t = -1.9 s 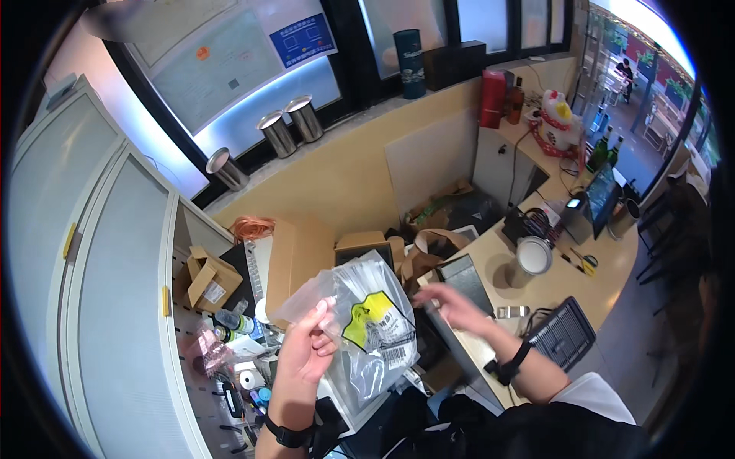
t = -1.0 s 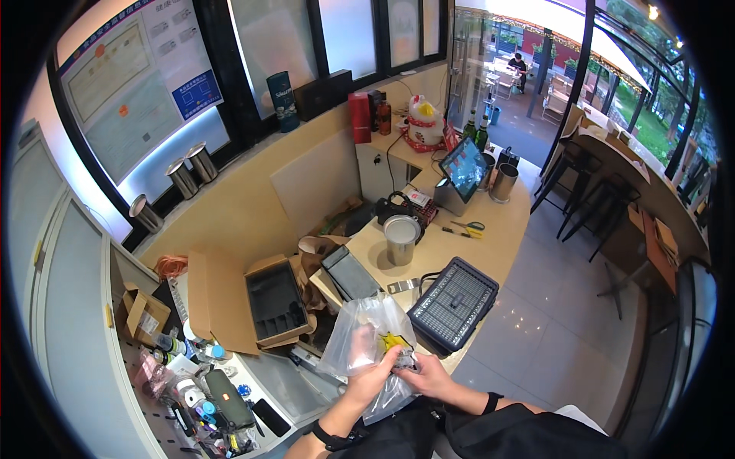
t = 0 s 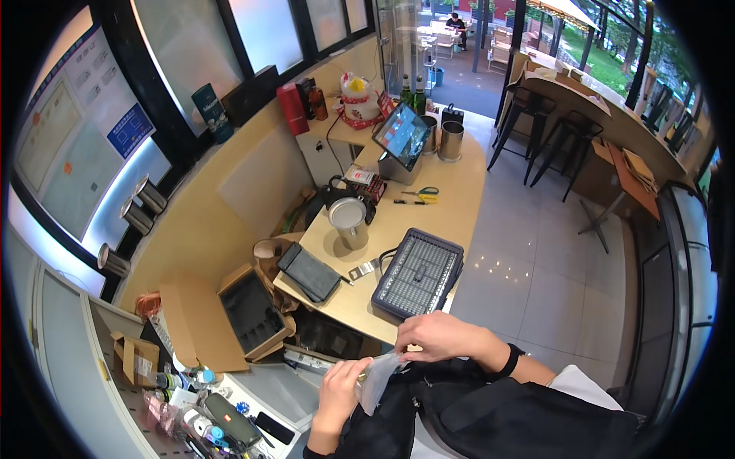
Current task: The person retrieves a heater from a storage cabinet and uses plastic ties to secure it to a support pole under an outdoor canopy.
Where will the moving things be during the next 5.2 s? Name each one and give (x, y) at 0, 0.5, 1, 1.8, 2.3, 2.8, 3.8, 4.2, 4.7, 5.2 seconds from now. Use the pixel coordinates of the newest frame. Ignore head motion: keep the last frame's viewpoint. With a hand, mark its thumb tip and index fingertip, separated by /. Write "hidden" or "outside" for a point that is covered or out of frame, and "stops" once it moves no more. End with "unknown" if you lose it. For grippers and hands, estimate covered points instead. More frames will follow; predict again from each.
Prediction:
clear plastic zip-tie bag with yellow label: (377, 380) (384, 365) (380, 367) (373, 366) (365, 371) (291, 373) (262, 214) (321, 229) (311, 224) hidden
white plastic zip tie: hidden hidden hidden (400, 325) (384, 280) (370, 239) (322, 254) (320, 257) (324, 257) (318, 244)
left hand: (357, 377)/(367, 360) (361, 366)/(373, 348) (360, 369)/(370, 351) (376, 371)/(365, 353) (372, 379)/(357, 358) (305, 377)/(286, 360) (252, 230)/(256, 212) (307, 235)/(311, 223) (299, 234)/(303, 228) (274, 294)/(278, 292)
right hand: (403, 358)/(401, 351) (405, 341)/(407, 336) (401, 341)/(404, 337) (411, 320)/(410, 314) (376, 331)/(367, 333) (392, 214)/(385, 228) (328, 255)/(331, 256) (325, 259)/(327, 258) (330, 258)/(332, 257) (321, 244)/(325, 247)

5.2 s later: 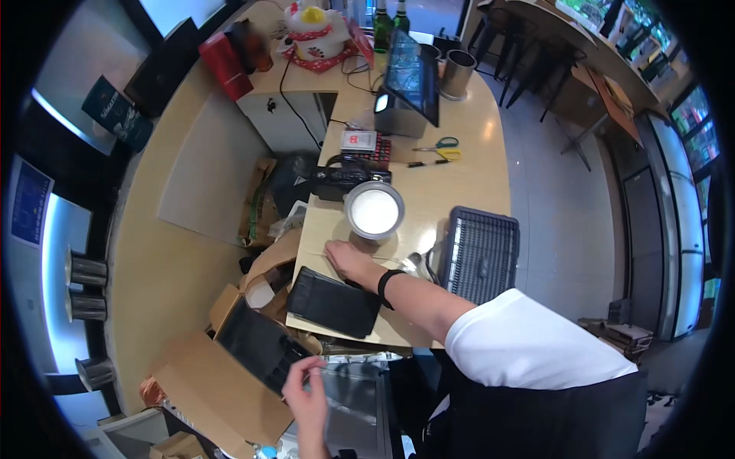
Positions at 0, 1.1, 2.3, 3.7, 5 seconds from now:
dark blue grilled heater: (481, 256) (487, 269) (582, 102) outside hidden
dark blue grilled heater: hidden hidden (554, 103) outside hidden
white plastic zip tie: (318, 255) hidden (565, 108) outside outside
left hand: (310, 369)/(314, 364) (422, 259)/(421, 258) (565, 111)/(559, 110) outside unknown
right hand: (323, 254)/(327, 254) (579, 338)/(570, 339) (570, 111)/(568, 117) outside outside

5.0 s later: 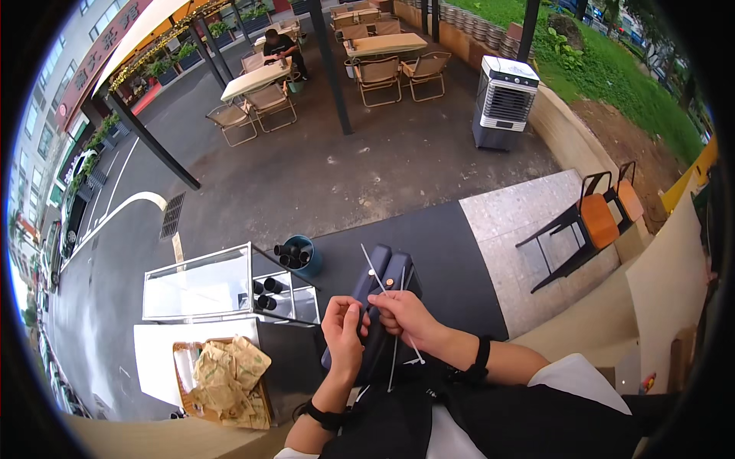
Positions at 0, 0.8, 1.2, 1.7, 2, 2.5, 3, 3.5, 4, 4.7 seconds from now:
dark blue grilled heater: hidden (317, 131) (309, 93) (295, 84) (290, 71) (302, 54) (319, 41) stops
dark blue grilled heater: hidden (287, 153) (282, 117) (271, 94) (279, 76) (301, 54) (321, 39) stops
white plastic zip tie: (387, 296) (326, 123) (316, 86) (301, 78) (296, 67) (306, 51) (320, 45) (322, 40) stops
white plastic zip tie: (397, 339) (329, 128) (314, 96) (298, 85) (292, 73) (302, 53) (316, 47) (316, 41) (315, 42) hidden
right hand: (372, 296)/(385, 306) (320, 127)/(324, 126) (311, 88)/(315, 89) (298, 79)/(300, 79) (294, 67)/(295, 68) (304, 50)/(304, 51) (320, 45)/(318, 46) (322, 41)/(322, 40) stops

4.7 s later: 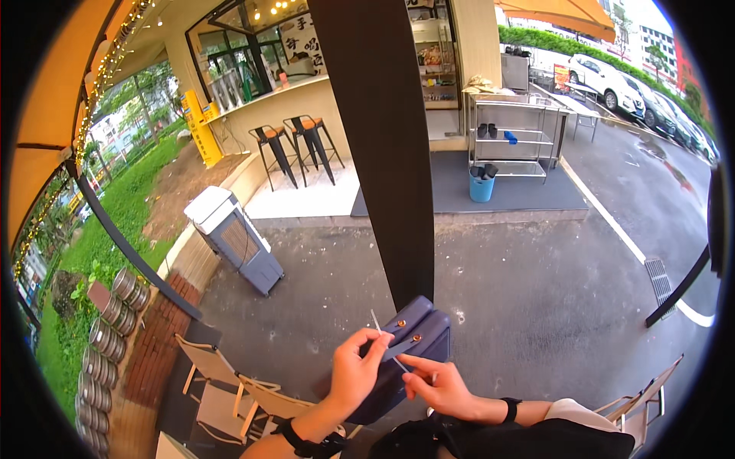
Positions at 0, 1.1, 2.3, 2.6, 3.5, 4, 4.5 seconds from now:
dark blue grilled heater: (408, 361) (308, 161) outside outside outside stops
dark blue grilled heater: (396, 327) (284, 41) hidden hidden hidden hidden hidden
white plastic zip tie: (390, 350) outside hidden hidden hidden hidden hidden
left hand: (384, 337)/(387, 339) outside unknown
right hand: (406, 378)/(399, 369) outside unknown

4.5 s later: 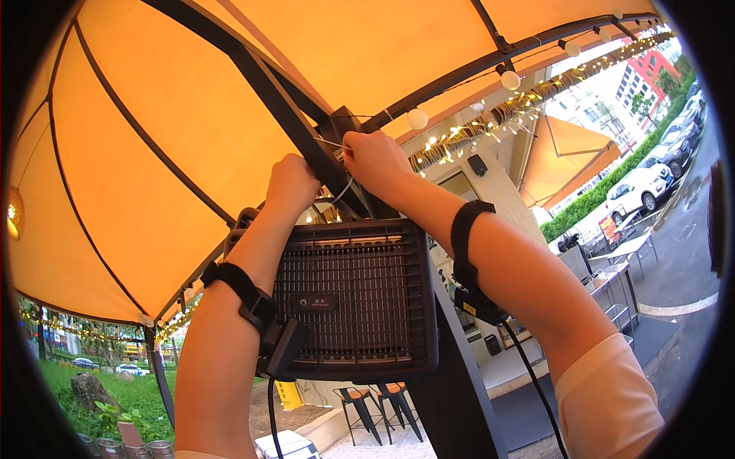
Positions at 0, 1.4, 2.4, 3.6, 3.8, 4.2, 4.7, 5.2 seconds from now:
dark blue grilled heater: (349, 301) (365, 309) (394, 312) (388, 307) (377, 307) (394, 305) (409, 293) hidden
dark blue grilled heater: (242, 228) hidden hidden (330, 402) (302, 428) outside hidden hidden
white plastic zip tie: (346, 186) (349, 188) (360, 190) (353, 196) (353, 196) (353, 196) hidden hidden
white plastic zip tie: (330, 143) (339, 146) (377, 159) hidden hidden hidden hidden hidden
left hand: (316, 185)/(313, 181) (330, 187)/(333, 183) (354, 215)/(349, 222) (284, 244)/(304, 264) (256, 299)/(277, 319) outside unknown
right hand: (350, 154)/(354, 154) (347, 168)/(349, 163) (375, 172)/(374, 166) (395, 213)/(425, 220) (405, 226)/(430, 236) (428, 220)/(452, 231) outside unknown

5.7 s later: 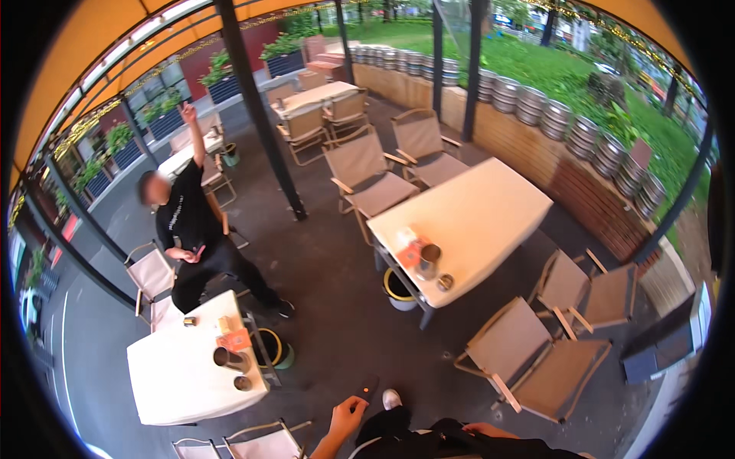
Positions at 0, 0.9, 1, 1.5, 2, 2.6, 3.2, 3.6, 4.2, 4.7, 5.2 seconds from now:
dark blue grilled heater: (361, 404) (282, 253) (277, 233) (240, 167) (229, 138) (221, 119) hidden hidden (247, 56) (242, 58) (239, 60)
white plastic zip tie: hidden hidden hidden (289, 175) (243, 145) hidden hidden (246, 71) (239, 63) stops
left hand: (363, 402)/(365, 404) (279, 251)/(281, 252) (273, 237)/(274, 238) (242, 163)/(243, 164) (228, 135)/(228, 135) (223, 116)/(224, 116) (244, 86)/(244, 87) (251, 65)/(251, 66) (244, 42)/(244, 44) (238, 47)/(239, 45) (238, 47)/(239, 49)
right hand: (460, 427)/(458, 429) (362, 262)/(361, 261) (355, 251)/(358, 253) (289, 173)/(291, 179) (245, 143)/(244, 146) (236, 124)/(237, 125) (240, 93)/(241, 94) (243, 73)/(245, 73) (244, 56)/(246, 58) (238, 52)/(239, 51) (238, 51)/(238, 51)

